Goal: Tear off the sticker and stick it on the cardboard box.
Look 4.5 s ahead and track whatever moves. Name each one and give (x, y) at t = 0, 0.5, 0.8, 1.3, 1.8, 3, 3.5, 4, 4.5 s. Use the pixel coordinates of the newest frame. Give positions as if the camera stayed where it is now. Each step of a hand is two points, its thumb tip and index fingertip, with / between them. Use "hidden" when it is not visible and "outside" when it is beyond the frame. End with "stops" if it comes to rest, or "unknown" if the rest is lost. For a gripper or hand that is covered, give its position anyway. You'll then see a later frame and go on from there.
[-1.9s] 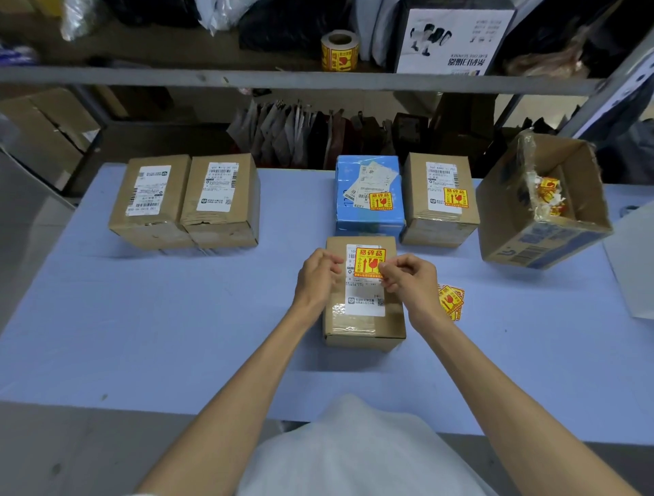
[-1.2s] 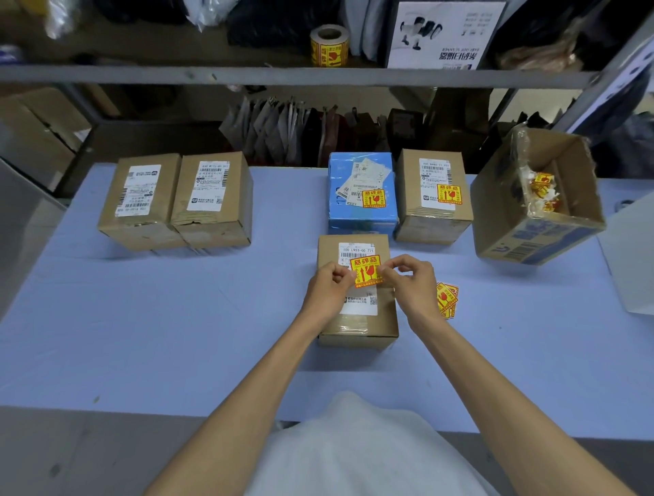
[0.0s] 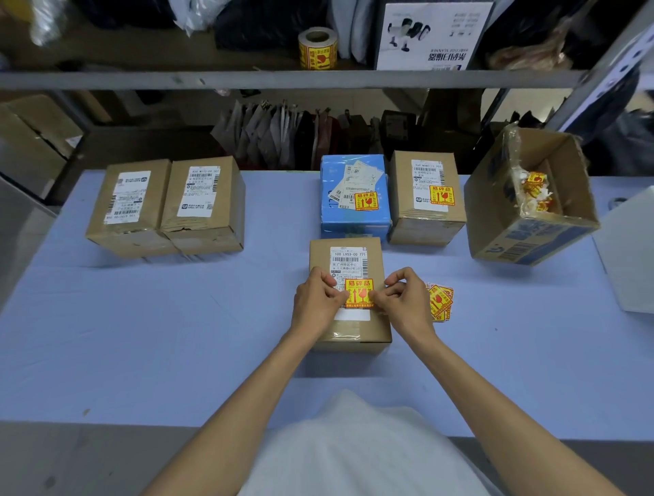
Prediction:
left hand: (346, 290)/(332, 285) (347, 292)/(334, 284) (354, 297)/(353, 285) (354, 292)/(351, 276) (340, 306)/(347, 278) (347, 225)/(345, 228) (356, 237)/(358, 232) (366, 231)/(363, 226) (443, 223)/(437, 213)
right hand: (371, 293)/(388, 285) (375, 294)/(384, 287) (364, 296)/(365, 287) (359, 285)/(366, 279) (373, 300)/(366, 283) (345, 236)/(344, 231) (357, 234)/(358, 232) (369, 228)/(370, 222) (444, 220)/(436, 216)

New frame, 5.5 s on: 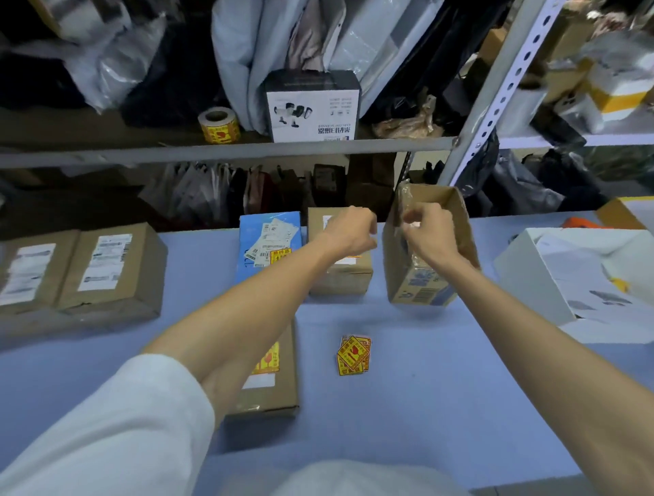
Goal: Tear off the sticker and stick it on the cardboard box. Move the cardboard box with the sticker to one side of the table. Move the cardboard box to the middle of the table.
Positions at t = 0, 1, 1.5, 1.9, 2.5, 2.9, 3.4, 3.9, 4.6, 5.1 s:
brown cardboard box with shipping label: (266, 370) (207, 354) (184, 282) (195, 255) stops
brown cardboard box with crumpled edge: (113, 273) (113, 273) (113, 273) (113, 273) (116, 272) (120, 270) (117, 327) (179, 361) (256, 343) (260, 341)
yellow and red fragile sticker: (267, 358) (212, 353) (187, 272) (198, 247) stops
left hand: (373, 240)/(372, 231) (179, 382)/(161, 344) (161, 295)/(153, 273) (173, 266)/(163, 245) (97, 255)/(91, 238) (89, 275)/(78, 251) (84, 335)/(60, 314) (148, 387)/(126, 347) (237, 361)/(236, 337) (242, 358)/(239, 332)
right hand: (407, 223)/(403, 217) (215, 371)/(234, 321) (183, 298)/(199, 267) (197, 269)/(206, 250) (146, 264)/(150, 243) (105, 283)/(131, 258) (94, 341)/(131, 306) (176, 379)/(202, 328) (263, 360)/(267, 339) (298, 343)/(295, 328)

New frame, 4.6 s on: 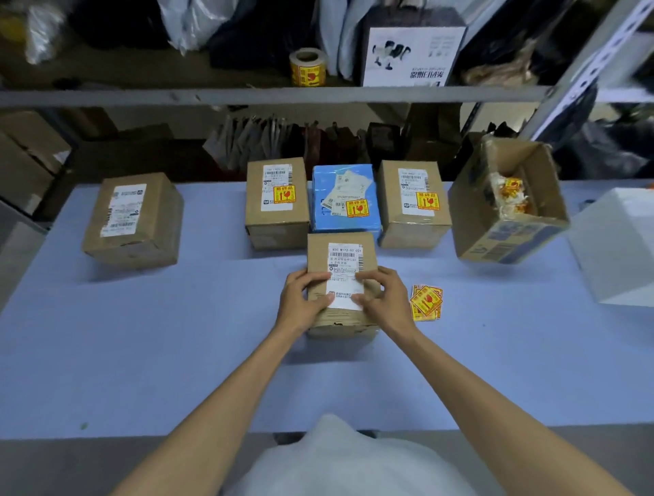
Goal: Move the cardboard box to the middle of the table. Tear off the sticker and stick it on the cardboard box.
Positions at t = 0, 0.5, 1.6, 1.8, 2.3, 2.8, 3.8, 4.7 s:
yellow and red fragile sticker: hidden hidden (363, 251) (350, 254) (348, 247) (339, 258) hidden hidden
left hand: (331, 296)/(328, 275) (335, 293)/(332, 270) (345, 246)/(349, 249) (331, 253)/(332, 254) (335, 254)/(338, 261) (333, 252)/(338, 257) (341, 259)/(345, 259) (341, 250)/(344, 255)
right hand: (356, 296)/(358, 277) (385, 284)/(383, 270) (358, 255)/(358, 249) (344, 261)/(346, 250) (347, 249)/(352, 238) (340, 256)/(336, 256) (339, 258)/(345, 260) (347, 250)/(340, 249)

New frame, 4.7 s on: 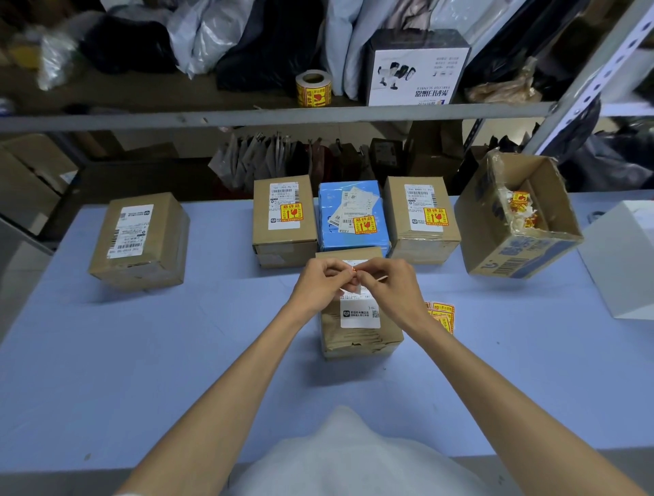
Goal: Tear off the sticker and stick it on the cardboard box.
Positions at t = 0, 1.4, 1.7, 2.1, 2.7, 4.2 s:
yellow and red fragile sticker: hidden (361, 269) (358, 274) (366, 268) (365, 265) (375, 276)
white sticker backing paper: hidden hidden (349, 271) (329, 272) hidden hidden
left hand: (353, 269)/(356, 274) (341, 255)/(345, 263) (363, 256)/(364, 258) (321, 257)/(323, 259) (331, 273)/(337, 254) (354, 273)/(353, 275)
right hand: (359, 270)/(352, 268) (373, 262)/(367, 268) (367, 261)/(361, 269) (382, 259)/(374, 264) (382, 258)/(373, 262) (387, 272)/(384, 275)

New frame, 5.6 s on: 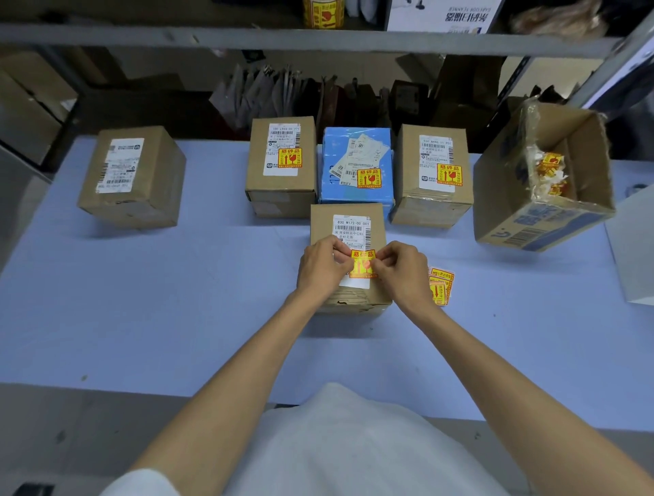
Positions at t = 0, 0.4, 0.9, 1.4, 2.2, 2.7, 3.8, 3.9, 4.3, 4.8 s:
white sticker backing paper: hidden hidden hidden hidden (346, 236) (366, 234) (377, 222) (388, 217) (461, 189) (570, 154)
left hand: (350, 261)/(349, 255) (353, 263)/(346, 254) (354, 265)/(352, 258) (359, 271)/(354, 254) (347, 228)/(351, 230) (367, 227)/(363, 224) (380, 221)/(374, 216) (391, 218)/(386, 215) (461, 200)/(463, 194) (545, 163)/(549, 159)
right hand: (375, 260)/(375, 259) (372, 258)/(382, 256) (374, 262)/(369, 254) (363, 267)/(369, 255) (351, 246)/(353, 233) (369, 235)/(365, 233) (378, 221)/(373, 221) (391, 218)/(385, 217) (464, 188)/(460, 190) (575, 161)/(578, 156)

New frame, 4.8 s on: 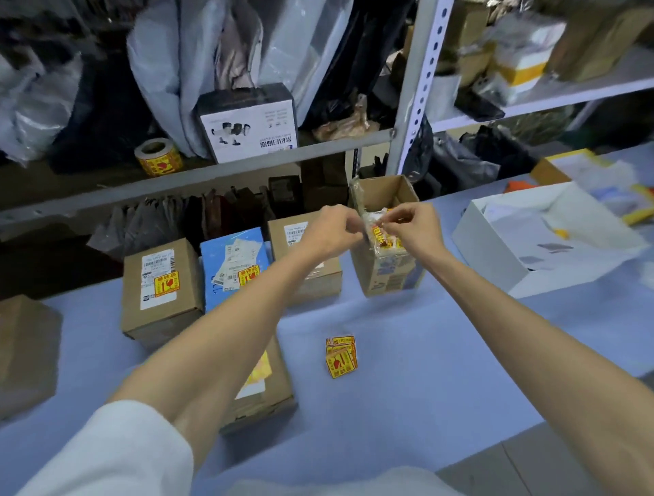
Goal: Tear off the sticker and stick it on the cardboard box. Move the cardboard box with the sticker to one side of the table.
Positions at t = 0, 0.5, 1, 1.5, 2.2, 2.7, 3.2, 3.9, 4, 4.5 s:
brown cardboard box with crumpled edge: (250, 376) (250, 376) (250, 376) (236, 374) (67, 412) (72, 327) (80, 320) stops
brown cardboard box with shipping label: (22, 353) (22, 353) (22, 353) (22, 353) (22, 353) (22, 353) (14, 355) (23, 419) (31, 432) (176, 401)
yellow and red fragile sticker: (260, 368) (260, 368) (260, 368) (247, 375) (69, 410) (70, 320) (77, 317) stops
left hand: (361, 234)/(365, 228) (383, 216)/(379, 206) (271, 301)/(272, 286) (235, 370)/(198, 366) (47, 444)/(29, 433) (54, 352)/(29, 343) outside outside outside (108, 458)/(86, 412)
right hand: (382, 225)/(382, 222) (402, 206)/(391, 197) (284, 301)/(286, 299) (247, 374)/(265, 344) (71, 418)/(88, 379) (79, 332)/(83, 322) (2, 344)/(12, 317) outside outside (139, 440)/(164, 384)

